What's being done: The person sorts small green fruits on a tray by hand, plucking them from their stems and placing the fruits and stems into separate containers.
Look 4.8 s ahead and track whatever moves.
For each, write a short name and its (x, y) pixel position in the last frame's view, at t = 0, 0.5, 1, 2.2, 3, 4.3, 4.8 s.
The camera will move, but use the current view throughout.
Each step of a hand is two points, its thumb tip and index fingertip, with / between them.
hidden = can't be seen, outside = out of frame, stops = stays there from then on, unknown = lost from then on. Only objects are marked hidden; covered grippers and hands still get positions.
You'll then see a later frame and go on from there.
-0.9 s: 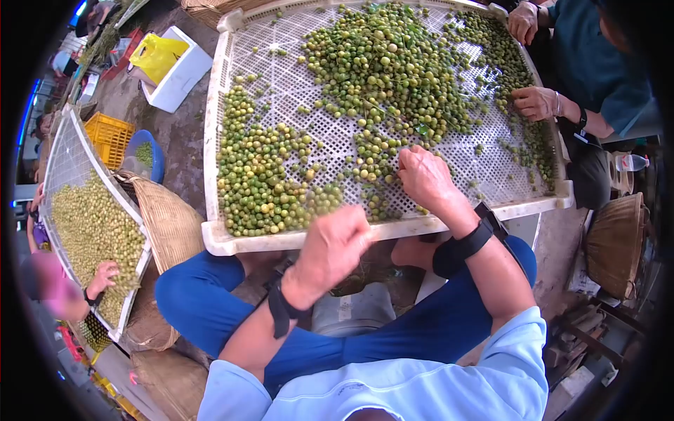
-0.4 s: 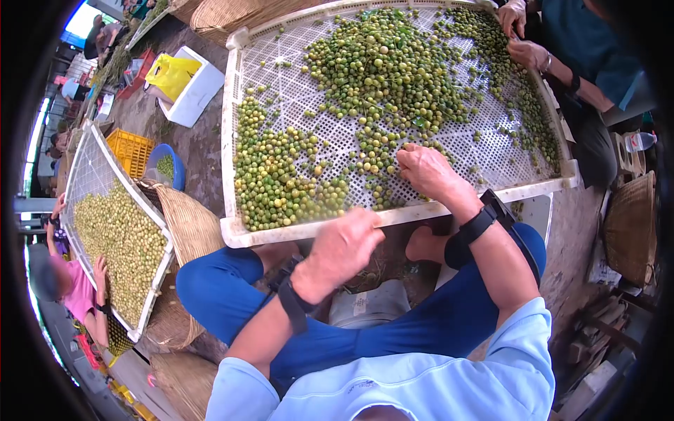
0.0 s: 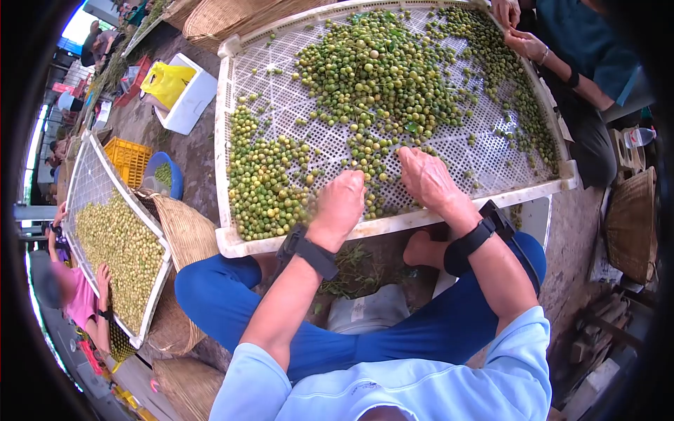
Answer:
small green fruit with stem: hidden hidden (366, 145) (351, 204) hidden hidden hidden
left hand: (363, 188)/(360, 183) (351, 193)/(351, 193) (366, 291)/(371, 280) (347, 207)/(347, 207) (337, 179)/(333, 174) (353, 273)/(348, 270) (324, 226)/(322, 225)
right hand: (406, 166)/(408, 164) (378, 153)/(380, 154) (369, 148)/(372, 146) (351, 199)/(361, 198) (371, 274)/(365, 264) (347, 180)/(346, 168) (337, 174)/(341, 167)

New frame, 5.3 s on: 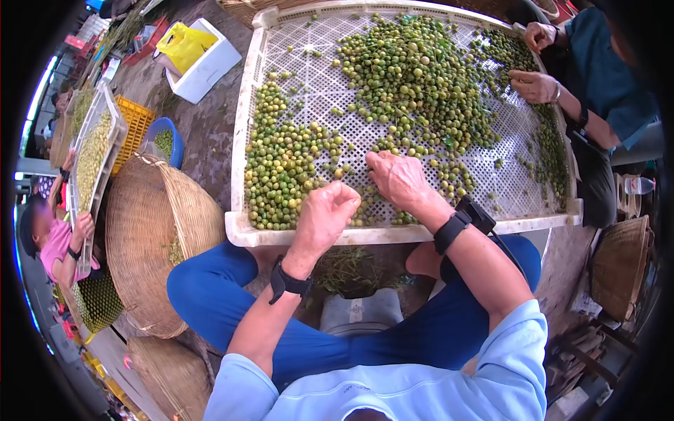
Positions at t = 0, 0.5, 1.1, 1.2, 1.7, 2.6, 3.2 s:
small green fruit with stem: (370, 165) (359, 204) hidden hidden hidden hidden hidden
sprig of green fruits: hidden hidden hidden hidden hidden (421, 132) (393, 144)
left hand: (355, 202)/(355, 199) (350, 198)/(352, 207) (388, 208)/(405, 177) (385, 213)/(403, 180) (382, 208)/(394, 175) (349, 205)/(349, 198) (327, 189)/(322, 184)
right hand: (375, 171)/(379, 166) (363, 212)/(373, 205) (420, 214)/(414, 202) (425, 194)/(420, 179) (422, 155)/(419, 146) (420, 148)/(433, 151) (405, 144)/(412, 142)

